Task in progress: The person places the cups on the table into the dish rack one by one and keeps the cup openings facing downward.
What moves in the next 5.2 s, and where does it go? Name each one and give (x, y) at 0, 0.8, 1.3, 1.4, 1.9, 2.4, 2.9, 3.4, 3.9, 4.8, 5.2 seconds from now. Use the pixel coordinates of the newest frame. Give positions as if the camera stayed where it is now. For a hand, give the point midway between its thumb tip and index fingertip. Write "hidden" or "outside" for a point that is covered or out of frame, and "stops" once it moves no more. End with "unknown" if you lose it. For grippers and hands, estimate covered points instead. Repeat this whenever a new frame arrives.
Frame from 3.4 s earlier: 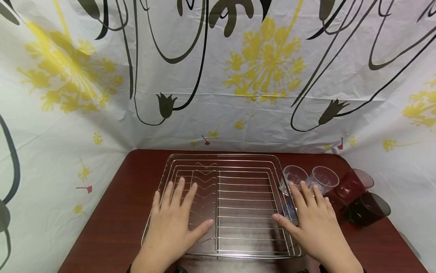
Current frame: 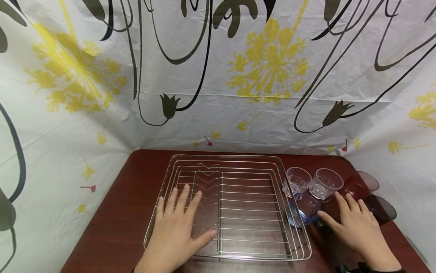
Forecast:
smoky gray faceted glass: (336, 216) (336, 216) (336, 216) (336, 216) (336, 216) (336, 216) (339, 213) (342, 211) (342, 206) (329, 199) (322, 197)
right hand: (333, 203) (337, 203) (332, 205) (331, 205) (331, 205) (332, 205) (337, 203) (341, 200) (340, 197) (325, 191) (317, 189)

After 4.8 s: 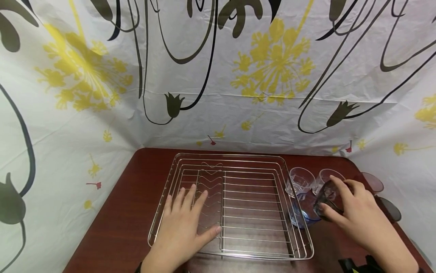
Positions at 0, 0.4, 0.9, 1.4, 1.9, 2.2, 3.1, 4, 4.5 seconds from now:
smoky gray faceted glass: (332, 199) (325, 197) (318, 196) (312, 195) (303, 193) (296, 194) (276, 201) (257, 207) (247, 216)
right hand: (329, 191) (321, 189) (313, 189) (305, 188) (295, 189) (287, 190) (267, 198) (249, 206) (240, 217)

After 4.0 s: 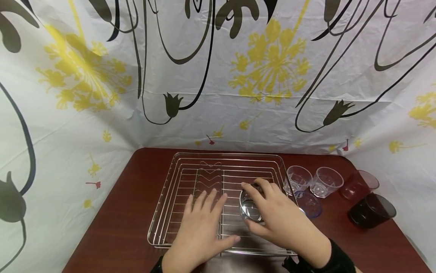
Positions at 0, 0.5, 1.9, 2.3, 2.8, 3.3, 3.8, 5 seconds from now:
smoky gray faceted glass: (254, 204) (245, 212) (240, 217) (237, 217) (237, 213) (236, 211) (237, 209) (237, 187)
left hand: (236, 216) (236, 217) (233, 222) (226, 220) (228, 215) (236, 212) (240, 208) (240, 182)
right hand: (247, 203) (238, 213) (242, 216) (245, 217) (246, 214) (246, 212) (247, 212) (262, 196)

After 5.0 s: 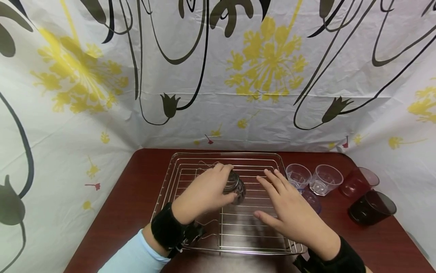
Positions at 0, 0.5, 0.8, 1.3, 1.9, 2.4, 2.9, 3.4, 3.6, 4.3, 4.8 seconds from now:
smoky gray faceted glass: (234, 187) (234, 180) (235, 177) (234, 173) stops
left hand: (237, 181) (240, 173) (243, 171) (242, 167) (240, 168) (241, 169) (242, 166) (240, 169) (241, 171) (229, 186) (224, 197)
right hand: (259, 195) (267, 190) (270, 190) (272, 190) (274, 189) (275, 190) stops

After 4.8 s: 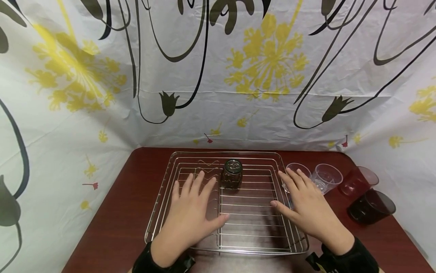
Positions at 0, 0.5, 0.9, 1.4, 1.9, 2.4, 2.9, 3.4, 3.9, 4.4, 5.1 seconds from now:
right hand: (279, 189) (290, 184) (301, 181) (316, 178) (323, 176) (322, 176) (321, 175) (321, 173) (321, 174) (323, 175) (329, 173)

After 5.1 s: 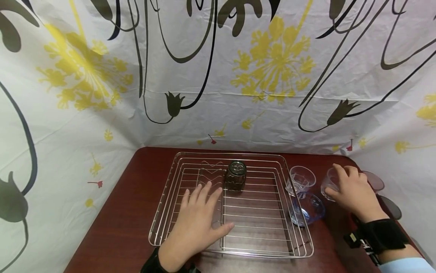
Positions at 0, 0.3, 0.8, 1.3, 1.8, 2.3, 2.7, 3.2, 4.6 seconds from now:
clear faceted cup: (336, 184) (340, 181) (336, 179) (317, 181) (292, 191) (276, 196) (271, 197) (260, 206) (244, 218)
right hand: (334, 177) (337, 175) (333, 173) (314, 176) (289, 186) (272, 194) (266, 196) (254, 205) (242, 218)

